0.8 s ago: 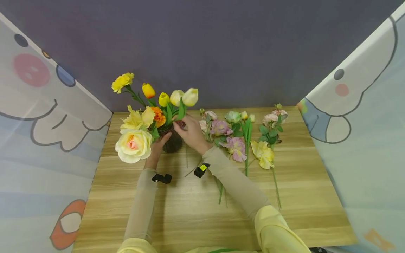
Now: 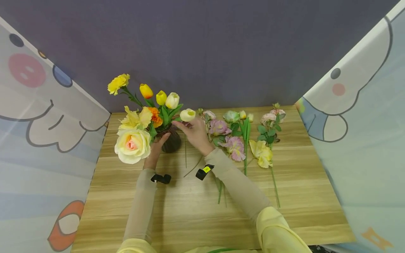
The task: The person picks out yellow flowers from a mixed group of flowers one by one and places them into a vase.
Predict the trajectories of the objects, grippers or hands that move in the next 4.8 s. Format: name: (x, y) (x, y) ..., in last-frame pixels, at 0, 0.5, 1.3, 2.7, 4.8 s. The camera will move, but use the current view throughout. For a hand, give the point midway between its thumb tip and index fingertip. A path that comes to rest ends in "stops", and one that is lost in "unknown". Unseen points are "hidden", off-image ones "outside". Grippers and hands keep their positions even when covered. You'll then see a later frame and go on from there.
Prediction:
cream tulip: (250, 117) (250, 117) (250, 117) (250, 118) (274, 74)
right hand: (173, 123) (195, 128) (236, 141) (247, 152) (210, 112)

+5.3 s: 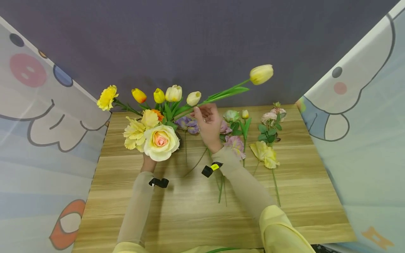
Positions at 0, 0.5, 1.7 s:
cream tulip: (261, 74) (205, 79) (212, 81)
right hand: (196, 108) (173, 118) (184, 98)

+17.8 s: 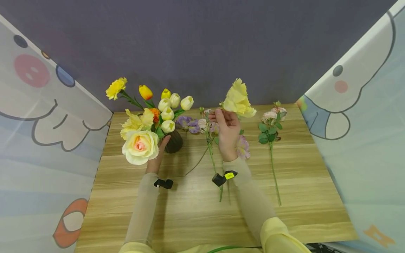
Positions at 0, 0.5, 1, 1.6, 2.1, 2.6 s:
ruffled pale yellow flower: (239, 100) (208, 102) (181, 111) stops
right hand: (217, 110) (192, 114) (178, 121) (175, 123) (184, 134) (195, 144)

